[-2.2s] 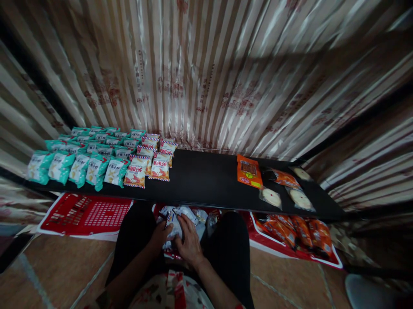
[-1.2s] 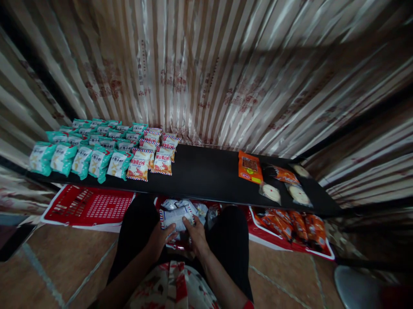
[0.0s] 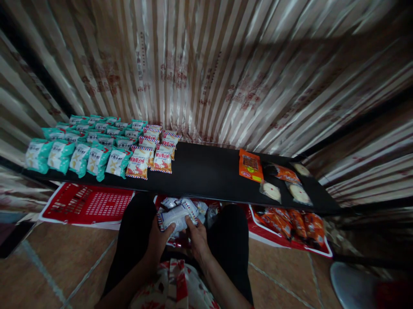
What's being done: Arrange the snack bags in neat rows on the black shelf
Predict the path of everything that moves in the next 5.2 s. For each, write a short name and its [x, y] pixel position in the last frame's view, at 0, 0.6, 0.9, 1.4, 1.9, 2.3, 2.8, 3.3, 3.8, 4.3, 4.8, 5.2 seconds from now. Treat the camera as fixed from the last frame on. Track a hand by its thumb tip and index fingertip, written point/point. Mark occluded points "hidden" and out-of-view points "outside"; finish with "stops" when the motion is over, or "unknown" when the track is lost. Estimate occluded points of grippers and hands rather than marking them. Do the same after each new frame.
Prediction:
white and orange snack bag with striped edges: [177, 217] [180, 219] [182, 221] [182, 227] [182, 229] [181, 230] [180, 227] [179, 225] [181, 224] [183, 219] [181, 214] [178, 210]
left hand: [174, 223]/[163, 213] [175, 228]/[179, 218] [177, 230]/[183, 221] [180, 243]/[185, 225] [180, 240]/[185, 224] [181, 239]/[184, 224] [179, 229]/[179, 219] [179, 219]/[176, 217] [183, 213]/[178, 219] [182, 204]/[181, 204] [178, 202]/[179, 201] [174, 205]/[175, 203]
right hand: [187, 215]/[188, 216] [188, 216]/[188, 217] [189, 215]/[188, 217] [189, 214]/[188, 218] [187, 214]/[187, 222] [188, 214]/[188, 224] [190, 215]/[188, 221] [190, 215]/[185, 223] [187, 215]/[183, 217] [192, 208]/[185, 213] [190, 202]/[182, 207] [187, 198]/[180, 204]

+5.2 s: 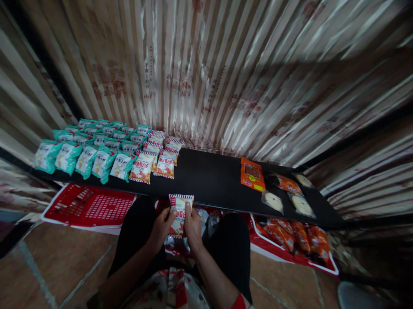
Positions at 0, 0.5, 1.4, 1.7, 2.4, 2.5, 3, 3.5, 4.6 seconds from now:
white and orange snack bag with striped edges: [179, 215] [174, 211] [168, 200] [172, 196] [171, 187] [171, 185] [169, 173] [167, 169] [165, 166]
left hand: [176, 211]/[177, 208] [170, 209]/[171, 208] [163, 198]/[166, 198] [165, 204]/[165, 197] [163, 196]/[162, 189] [163, 194]/[162, 188] [159, 184]/[159, 179] [159, 189]/[162, 178] [159, 188]/[163, 178]
right hand: [189, 204]/[182, 210] [183, 201]/[176, 206] [171, 211]/[173, 203] [174, 206]/[175, 200] [171, 196]/[172, 192] [171, 194]/[172, 190] [170, 184]/[172, 179] [168, 178]/[171, 174] [167, 174]/[171, 170]

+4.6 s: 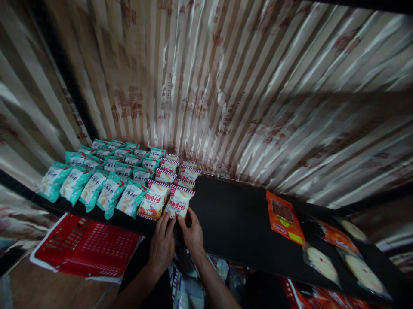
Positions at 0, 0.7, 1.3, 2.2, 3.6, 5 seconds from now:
left hand: [170, 234]/[176, 220] [170, 191]/[175, 186] [179, 179]/[183, 181] [177, 178]/[181, 176] [165, 205]/[173, 199] [162, 204]/[170, 196]
right hand: [181, 216]/[185, 207] [200, 197]/[197, 193] [195, 184]/[193, 188] [199, 187]/[196, 188] [181, 178]/[177, 176] [172, 173]/[169, 170]

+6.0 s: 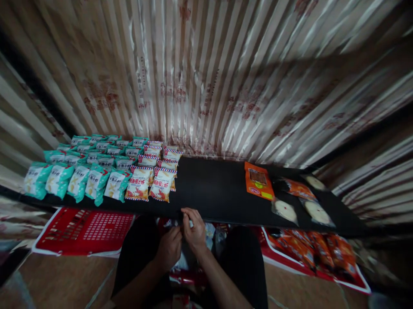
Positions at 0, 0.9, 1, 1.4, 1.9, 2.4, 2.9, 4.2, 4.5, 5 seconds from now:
white and orange snack bag with striped edges: hidden [184, 256] [184, 256] [182, 258] [183, 258] [182, 255] [180, 252] [195, 247] [195, 248] [193, 240]
left hand: [180, 238]/[188, 235] [181, 260]/[180, 245] [181, 259]/[180, 246] [177, 253]/[179, 240] [176, 252]/[179, 244] [173, 242]/[177, 237] [168, 235]/[173, 236] [189, 237]/[186, 235] [189, 240]/[186, 238] [185, 238]/[183, 236]
right hand: [187, 215]/[180, 212] [196, 247]/[188, 243] [196, 247]/[188, 243] [196, 248]/[189, 244] [196, 247]/[190, 243] [194, 245]/[189, 241] [193, 242]/[189, 239] [206, 241]/[199, 239] [208, 241]/[200, 239] [210, 241]/[203, 239]

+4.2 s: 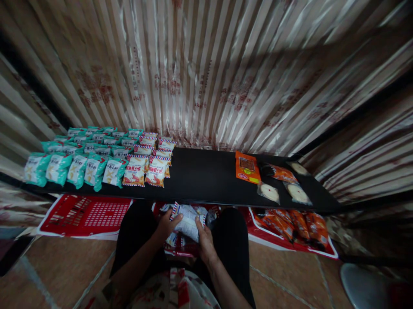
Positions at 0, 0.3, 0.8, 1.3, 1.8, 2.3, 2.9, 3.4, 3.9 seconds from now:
white and orange snack bag with striped edges: [187, 223] [188, 223] [185, 217] [186, 213] [188, 217] [191, 220] [190, 231] [190, 231] [186, 230]
left hand: [182, 214]/[180, 214] [181, 217]/[180, 216] [178, 215]/[177, 214] [178, 215]/[176, 214] [178, 218]/[167, 208] [181, 226]/[189, 224] [191, 249]/[194, 228] [187, 245]/[191, 230] [181, 238]/[188, 226]
right hand: [197, 218]/[192, 217] [198, 217]/[192, 217] [200, 216]/[195, 216] [197, 216]/[194, 216] [197, 216]/[194, 216] [195, 217]/[193, 218] [197, 218]/[194, 223] [195, 220]/[193, 226] [193, 219]/[191, 229]

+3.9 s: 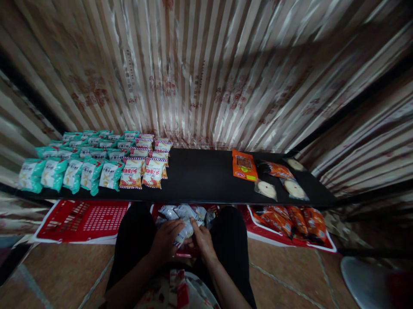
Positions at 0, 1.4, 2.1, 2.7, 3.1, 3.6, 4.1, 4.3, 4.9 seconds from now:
white and orange snack bag with striped edges: [184, 231] [180, 234] [179, 227] [179, 224] [181, 219] [183, 213] [179, 209] [180, 206] [185, 200]
left hand: [179, 239]/[185, 227] [184, 227]/[181, 228] [178, 219]/[177, 221] [175, 214]/[174, 217] [177, 215]/[176, 214] [179, 221]/[178, 216] [175, 212]/[175, 211] [176, 209]/[175, 208] [179, 207]/[179, 201]
right hand: [191, 219]/[189, 230] [182, 237]/[178, 221] [181, 228]/[180, 225] [182, 221]/[181, 219] [184, 216]/[181, 215] [187, 210]/[183, 211] [187, 212]/[182, 209] [186, 215]/[183, 208] [189, 208]/[186, 203]

